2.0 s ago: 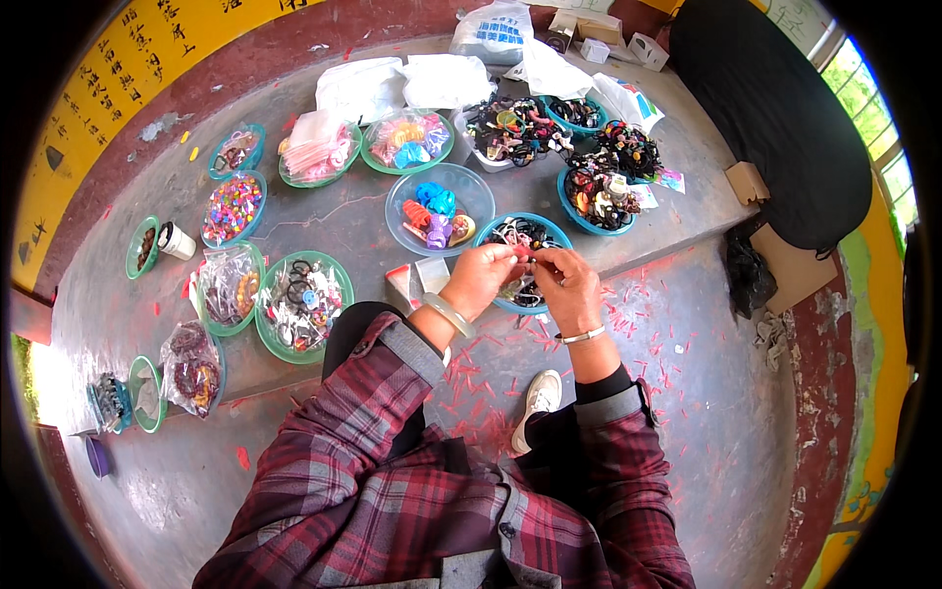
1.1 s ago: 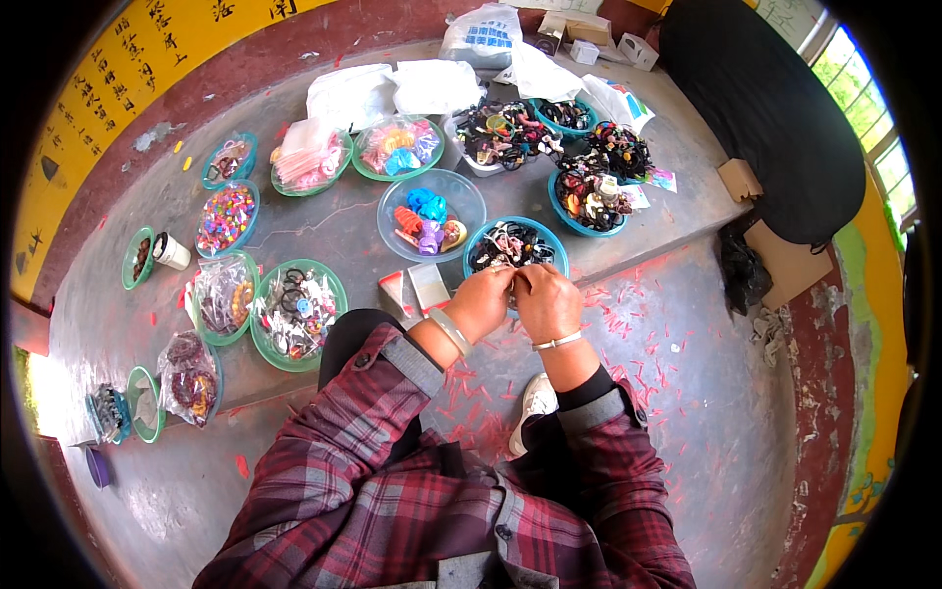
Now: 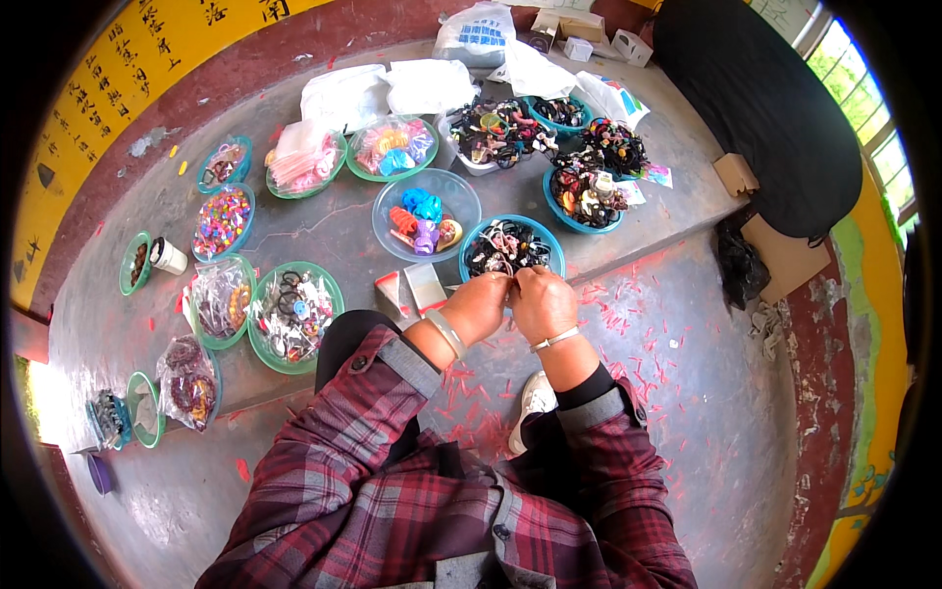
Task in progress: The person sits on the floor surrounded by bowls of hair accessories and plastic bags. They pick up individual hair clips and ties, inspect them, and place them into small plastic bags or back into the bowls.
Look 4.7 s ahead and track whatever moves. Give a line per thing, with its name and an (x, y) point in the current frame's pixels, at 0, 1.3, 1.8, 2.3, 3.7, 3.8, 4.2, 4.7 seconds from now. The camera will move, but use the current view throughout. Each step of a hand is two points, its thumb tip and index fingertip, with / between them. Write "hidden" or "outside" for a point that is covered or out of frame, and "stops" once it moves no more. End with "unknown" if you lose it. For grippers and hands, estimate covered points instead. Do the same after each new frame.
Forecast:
small clear plastic bag with hair accessory: (512, 284) (517, 281) (495, 276) (494, 275) (497, 281) stops
left hand: (503, 297)/(515, 292) (507, 265)/(517, 270) (487, 251)/(499, 258) (488, 255)/(500, 260) (500, 261)/(509, 266) stops
right hand: (521, 286)/(524, 286) (555, 267)/(552, 266) (628, 285)/(630, 284) (628, 294)/(631, 288) (659, 269)/(651, 274) (662, 267)/(650, 273) (668, 268)/(656, 262) (682, 266)/(661, 264)

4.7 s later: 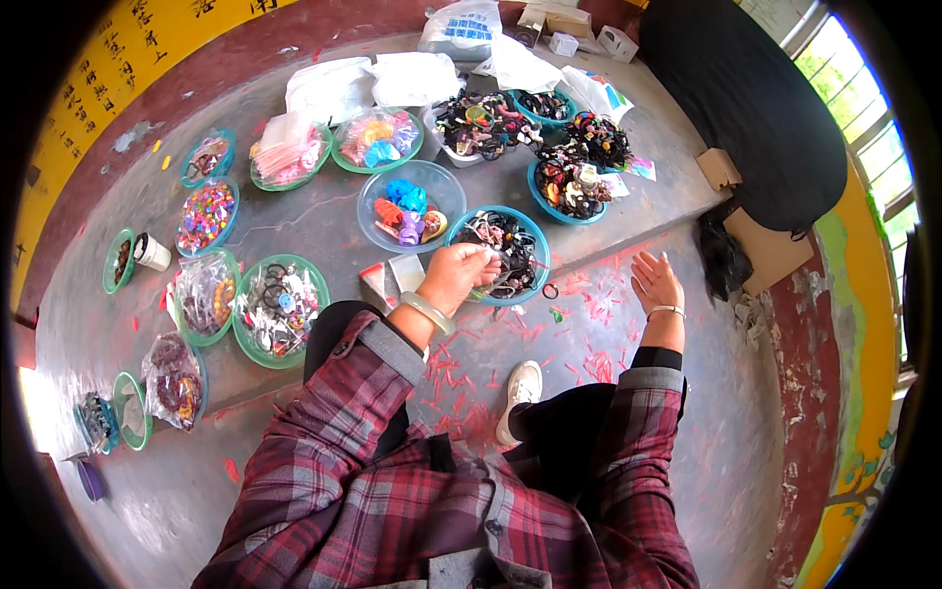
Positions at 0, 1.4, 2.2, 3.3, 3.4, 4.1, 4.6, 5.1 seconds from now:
small clear plastic bag with hair accessory: (487, 271) (510, 280) (511, 280) (509, 281) (509, 281) (520, 271) (512, 285) (514, 281)
left hand: (489, 253)/(498, 259) (502, 261)/(509, 260) (492, 256)/(508, 252) (507, 267)/(513, 268) (508, 268)/(513, 271) (500, 255)/(511, 260) (512, 279)/(510, 283) (502, 259)/(514, 268)
right hand: (665, 256)/(644, 254) (526, 269)/(524, 262) (535, 270)/(527, 262) (521, 269)/(519, 262) (519, 270)/(519, 266) (545, 256)/(548, 262) (518, 287)/(523, 282) (537, 273)/(536, 274)

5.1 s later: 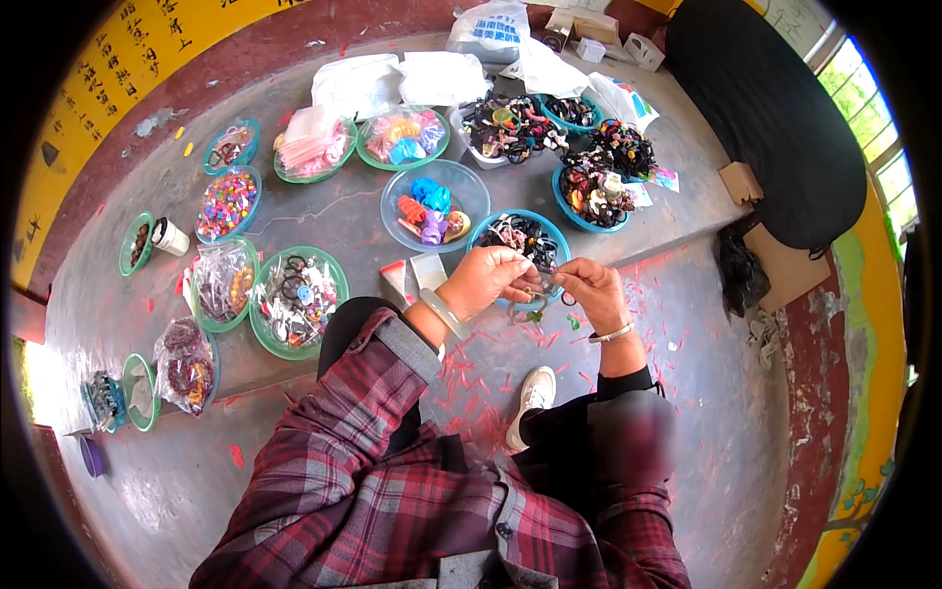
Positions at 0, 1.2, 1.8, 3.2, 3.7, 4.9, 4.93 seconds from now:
small clear plastic bag with hair accessory: (536, 286) (377, 238) (281, 326) hidden hidden hidden hidden
stack of small clear bags with red strips: (396, 278) (396, 278) (396, 278) (394, 271) (397, 277) (513, 277) (512, 278)
left hand: (526, 263)/(536, 273) (359, 242)/(366, 233) (267, 337)/(267, 333) (422, 281)/(399, 273) (396, 297)/(393, 295) (498, 264)/(509, 265) (498, 263)/(510, 263)
right hand: (560, 279)/(558, 280) (576, 269)/(567, 271) (555, 285)/(547, 292) (532, 306)/(532, 308) (528, 311)/(530, 310) (537, 287)/(536, 290) (538, 288)/(536, 291)

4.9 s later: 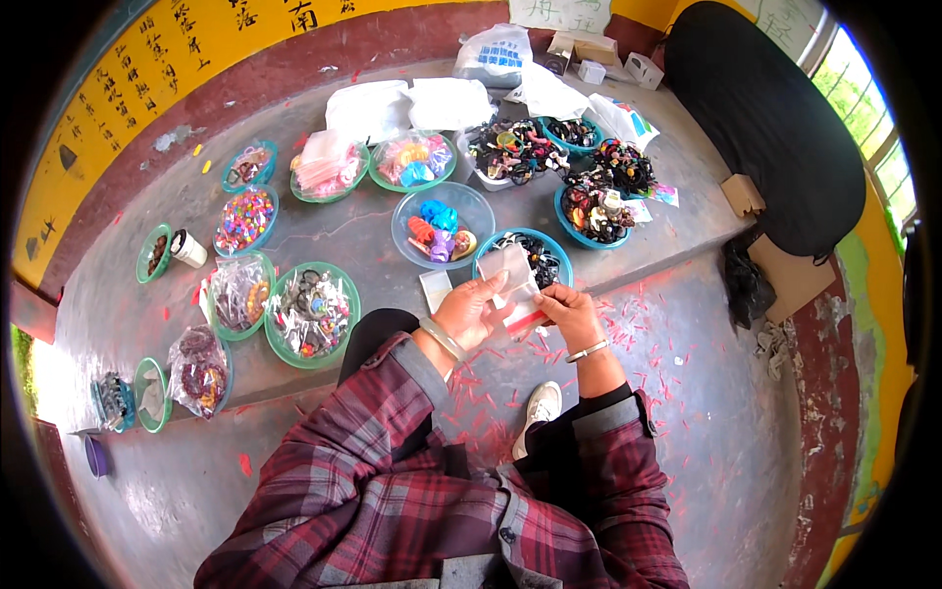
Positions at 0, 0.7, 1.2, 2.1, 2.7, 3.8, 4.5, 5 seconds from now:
stack of small clear bags with red strips: (512, 289) (506, 286) (509, 296) (509, 292) (507, 292) (515, 304) (505, 311) (455, 309)
left hand: (498, 274)/(509, 274) (502, 280)/(513, 277) (510, 293)/(519, 288) (502, 278)/(523, 283) (496, 274)/(521, 281) (511, 288)/(531, 300) (498, 298)/(509, 305) (443, 299)/(445, 296)
right hand: (537, 298)/(535, 301) (542, 303)/(533, 289) (538, 291)/(542, 290) (538, 296)/(540, 288) (530, 304)/(533, 296) (537, 293)/(535, 291) (587, 273)/(580, 274) (583, 273)/(576, 277)

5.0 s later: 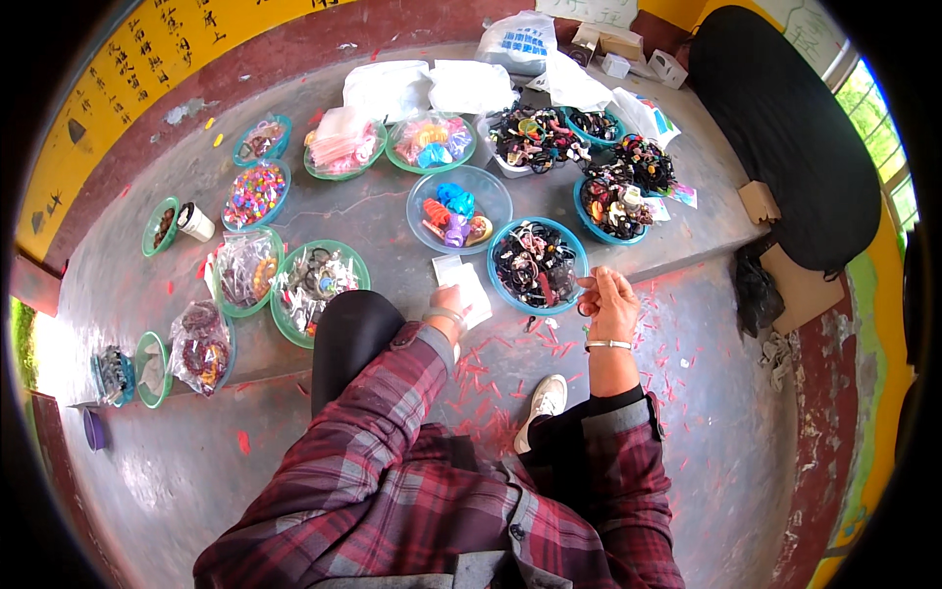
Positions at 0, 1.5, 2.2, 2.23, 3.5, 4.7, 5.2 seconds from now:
stack of small clear bags with red strips: (468, 296) (463, 275) stops
single clear bag with red strip: (564, 284) (550, 268) (562, 269) (563, 270) (565, 273) (551, 270) (540, 269)
left hand: (456, 284)/(459, 282) (539, 256)/(542, 262) (555, 266)/(558, 270) (555, 267)/(558, 271) (560, 276)/(559, 276) (538, 264)/(538, 265) (537, 262)/(537, 266)
right hand: (604, 270)/(597, 273) (566, 294)/(587, 263) (579, 281)/(576, 279) (576, 282)/(574, 281) (564, 285)/(570, 290) (569, 285)/(584, 275) (533, 302)/(554, 282)

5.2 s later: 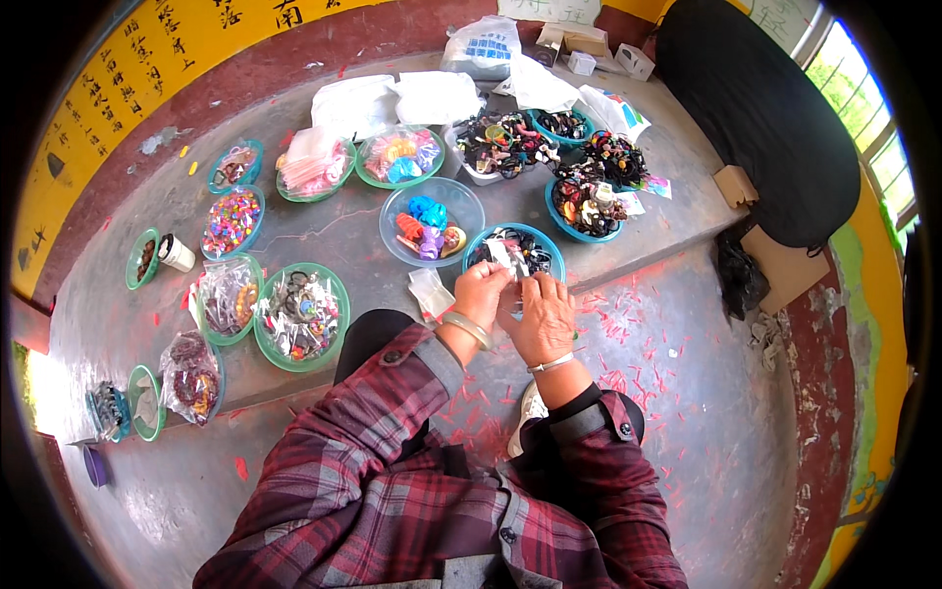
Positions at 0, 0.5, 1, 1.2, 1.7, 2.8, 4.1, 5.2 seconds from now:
single clear bag with red strip: (511, 275) (536, 273) (525, 265) (524, 266) (526, 270) (528, 280) (524, 304) (498, 272)
left hand: (508, 269)/(509, 272) (529, 279)/(537, 284) (518, 271)/(523, 270) (516, 272)/(520, 272) (517, 276)/(522, 272) (522, 287)/(523, 286) (519, 315)/(532, 303) (484, 257)/(492, 260)
right hand: (507, 309)/(526, 287) (545, 288)/(544, 286) (544, 281)/(536, 279) (535, 288)/(530, 284) (534, 291)/(532, 287) (536, 292)/(539, 274) (523, 308)/(521, 305) (517, 283)/(518, 258)

